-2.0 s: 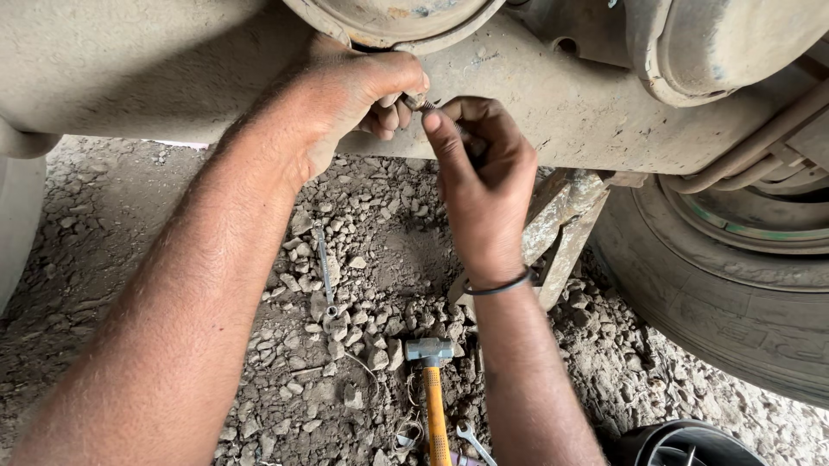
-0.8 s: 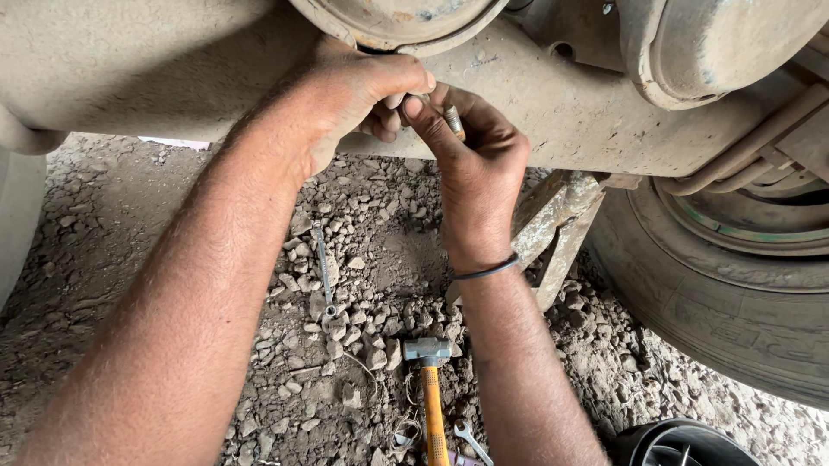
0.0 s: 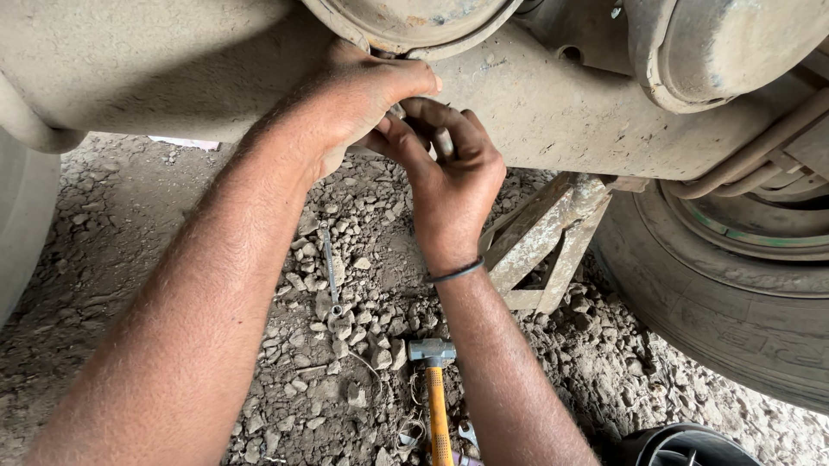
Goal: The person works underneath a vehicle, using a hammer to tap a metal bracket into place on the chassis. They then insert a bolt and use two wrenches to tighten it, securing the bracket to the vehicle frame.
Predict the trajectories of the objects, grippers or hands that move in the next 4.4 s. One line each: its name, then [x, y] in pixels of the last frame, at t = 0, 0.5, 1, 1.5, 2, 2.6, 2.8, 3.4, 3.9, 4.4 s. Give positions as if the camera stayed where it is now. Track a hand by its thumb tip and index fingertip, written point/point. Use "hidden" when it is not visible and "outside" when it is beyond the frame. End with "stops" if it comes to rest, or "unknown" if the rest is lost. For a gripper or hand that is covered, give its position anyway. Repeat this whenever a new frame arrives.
threaded steel bolt: [442, 142] [394, 156] hidden hidden hidden hidden hidden hidden [398, 78] [390, 70]
left hand: [426, 88]/[420, 72] [424, 93]/[420, 71] [442, 81]/[433, 49] [447, 79]/[434, 50] [447, 75]/[433, 45] [452, 61]/[436, 58] [448, 45]/[433, 66] [437, 51]/[416, 25] [427, 53]/[410, 19] [415, 46]/[399, 58]
right hand: [396, 125]/[406, 108] [371, 147]/[385, 101] [425, 107]/[416, 93] [432, 99]/[435, 92] [428, 92]/[430, 62] [437, 83]/[412, 70] [434, 80]/[413, 55] [384, 88]/[396, 61] [365, 85]/[399, 64] [350, 87]/[399, 58]

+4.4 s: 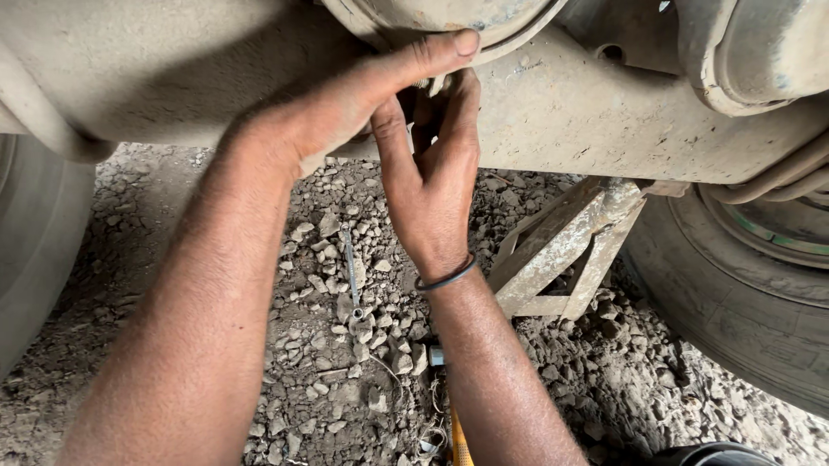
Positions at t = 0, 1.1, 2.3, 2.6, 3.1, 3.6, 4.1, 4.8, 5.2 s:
threaded steel bolt: [425, 84] [403, 78] [407, 79] [403, 76] [409, 83] [413, 82] [416, 83] stops
small hex nut: hidden hidden hidden hidden hidden hidden hidden [312, 85] [352, 77]
left hand: [456, 64]/[432, 68] outside outside outside outside [290, 127]/[292, 163] [344, 389]/[332, 408] [287, 74]/[312, 86] [339, 63]/[345, 68]
right hand: [383, 105]/[433, 70] [369, 72]/[415, 73] [367, 76]/[424, 123] [395, 70]/[436, 107] [373, 80]/[433, 116] [381, 94]/[436, 117] [398, 108]/[428, 122] [386, 96]/[431, 121] [386, 97]/[430, 121]

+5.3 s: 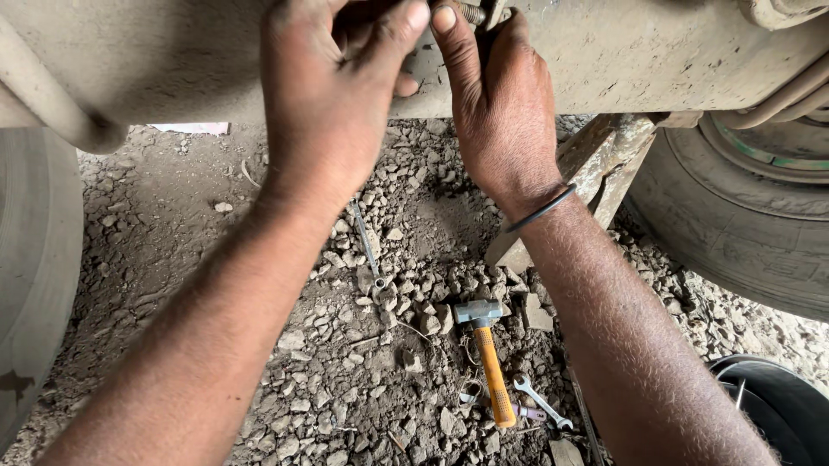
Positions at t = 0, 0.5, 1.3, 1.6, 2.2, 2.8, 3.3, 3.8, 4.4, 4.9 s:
left hand: [415, 0]/outside [408, 7]/outside outside [414, 8]/outside [413, 4]/[412, 5] outside/[418, 7] outside outside/[401, 36] [413, 1]/outside [421, 8]/outside

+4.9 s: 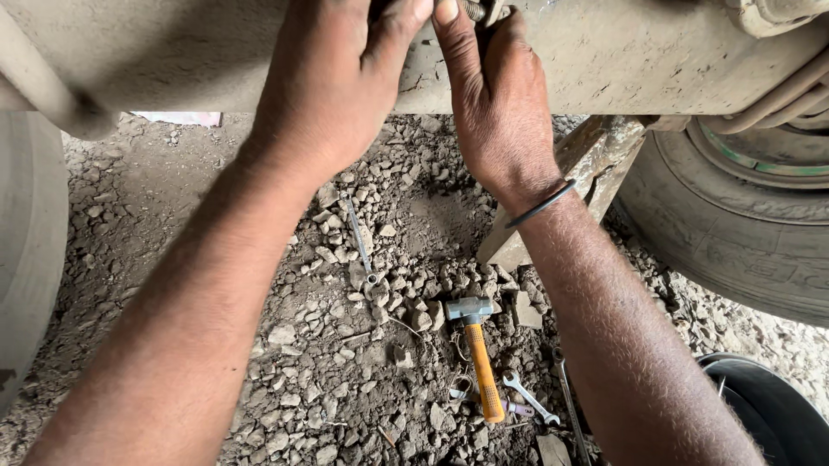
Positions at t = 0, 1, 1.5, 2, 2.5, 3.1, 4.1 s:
left hand: [420, 3]/outside outside outside outside outside outside outside
right hand: [449, 23]/[471, 59] [455, 25]/[468, 47] [451, 17]/[469, 46] [452, 16]/[469, 32] [450, 12]/[469, 42] [454, 15]/[466, 33] [460, 13]/[470, 14]

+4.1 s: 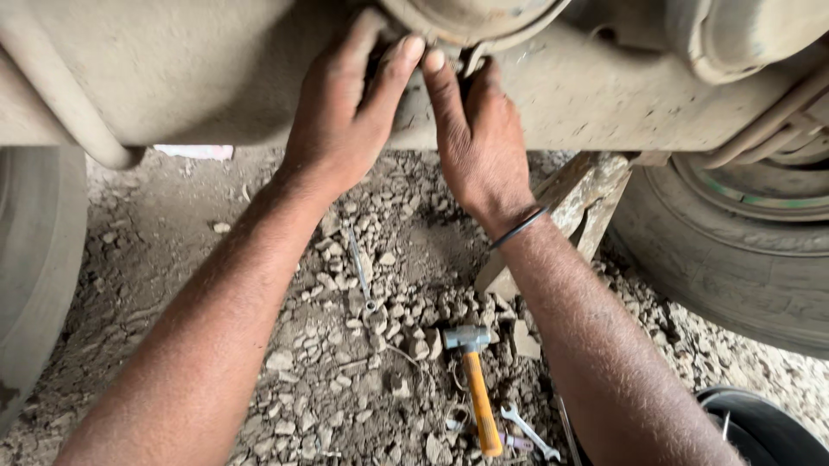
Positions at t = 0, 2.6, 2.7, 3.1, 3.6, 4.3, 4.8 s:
small open-end wrench: [530, 432] [530, 432] [530, 432] [530, 432] [538, 436] [431, 311] [366, 300]
right hand: [443, 66]/[457, 64] [461, 360]/[464, 361] [483, 370]/[487, 369] [553, 419]/[555, 420] [532, 464]/[541, 458] [414, 331]/[417, 337] [355, 321]/[365, 320]

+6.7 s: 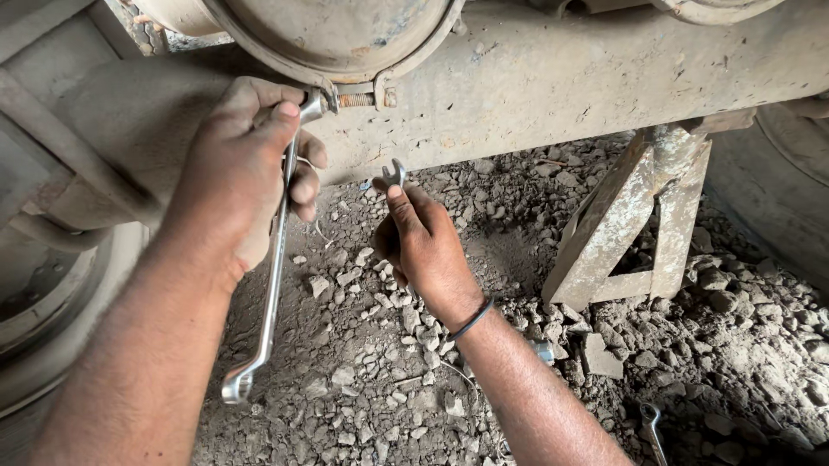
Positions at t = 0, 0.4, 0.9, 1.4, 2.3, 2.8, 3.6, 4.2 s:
long offset ring wrench: [278, 246] [311, 237] [320, 212] [321, 168] [325, 142] [282, 236] [254, 248] [312, 139]
small open-end wrench: [396, 188] [410, 134] [406, 128] [398, 123] [401, 142] [396, 128] stops
left hand: [285, 109]/[300, 112] [309, 123]/[305, 117] [314, 124]/[312, 112] [316, 122]/[308, 110] [325, 118]/[312, 108] [296, 118]/[294, 111] [305, 104]/[308, 107] [305, 121]/[295, 102]
right hand: [393, 190]/[375, 187] [404, 146]/[409, 99] [396, 135]/[404, 93] stops

